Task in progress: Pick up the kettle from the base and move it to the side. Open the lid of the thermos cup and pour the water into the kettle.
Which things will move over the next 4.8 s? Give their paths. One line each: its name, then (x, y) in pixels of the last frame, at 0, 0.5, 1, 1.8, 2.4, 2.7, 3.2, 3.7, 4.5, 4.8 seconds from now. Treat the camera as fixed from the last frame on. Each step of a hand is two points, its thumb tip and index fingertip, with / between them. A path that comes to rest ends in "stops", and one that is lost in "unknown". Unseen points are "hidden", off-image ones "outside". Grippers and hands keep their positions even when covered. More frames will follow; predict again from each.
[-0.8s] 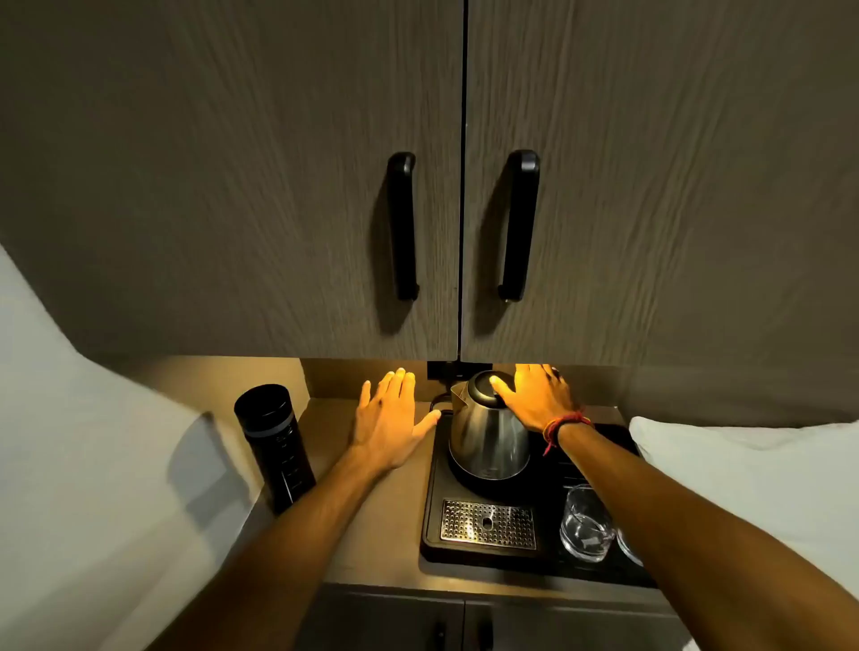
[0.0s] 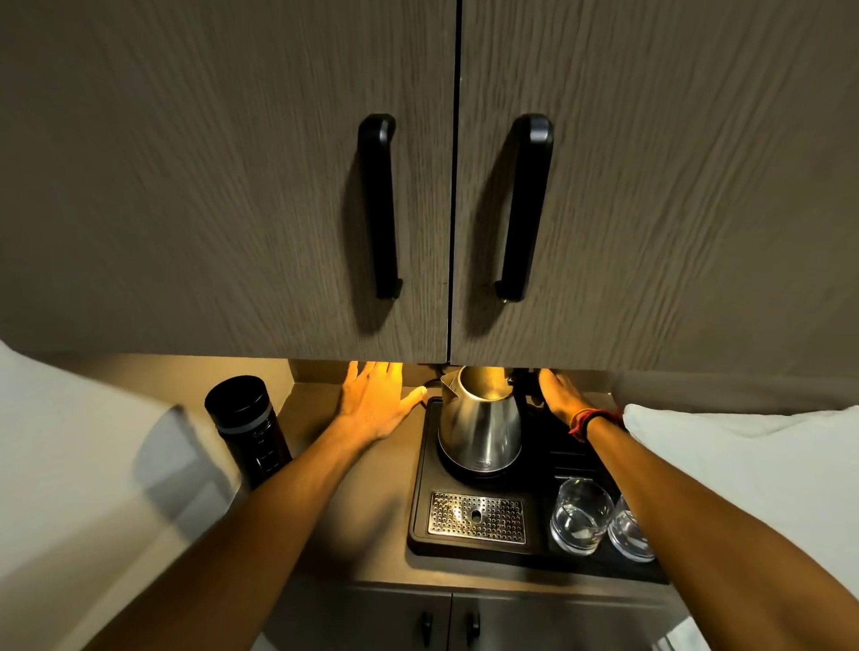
stainless steel electric kettle: (479, 423) (417, 431) (351, 440) (350, 450) stops
tall black thermos cup: (258, 450) (258, 450) (258, 450) (258, 450) (258, 450) (258, 450) (257, 469) (249, 478) (258, 470) (257, 467)
round black thermos lid: (239, 403) (239, 403) (242, 386) (241, 383) (361, 537) (349, 538) stops

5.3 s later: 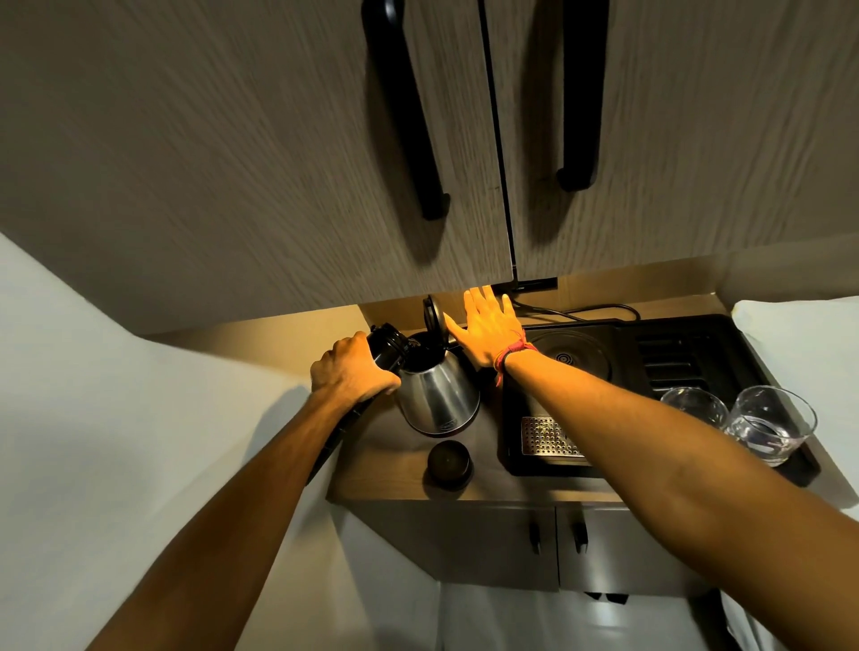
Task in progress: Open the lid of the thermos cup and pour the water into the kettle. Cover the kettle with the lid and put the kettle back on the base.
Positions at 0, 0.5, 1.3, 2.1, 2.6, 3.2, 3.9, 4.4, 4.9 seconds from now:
stainless steel electric kettle: (438, 388) (438, 388) (429, 388) (435, 381) (435, 381) (435, 381) (438, 388) (441, 371) (544, 337)
tall black thermos cup: (352, 411) (360, 408) (330, 427) stops
round black thermos lid: (450, 463) (450, 463) (450, 463) (450, 463) (387, 423) (294, 364) (302, 372) stops
left hand: (393, 386)/(366, 352) (389, 378)/(358, 359) (353, 358)/(311, 323) (424, 432)/(393, 382) (389, 505)/(380, 474) (345, 479)/(335, 470) (447, 375)/(388, 340) (462, 357)/(410, 330) (576, 323)/(513, 290)
right hand: (448, 317)/(472, 293) (448, 320)/(465, 294) (411, 346)/(433, 335) (434, 446)/(430, 421) (376, 442)/(369, 402) (277, 404)/(268, 357) (446, 358)/(450, 339) (475, 340)/(482, 332) (586, 295)/(588, 296)

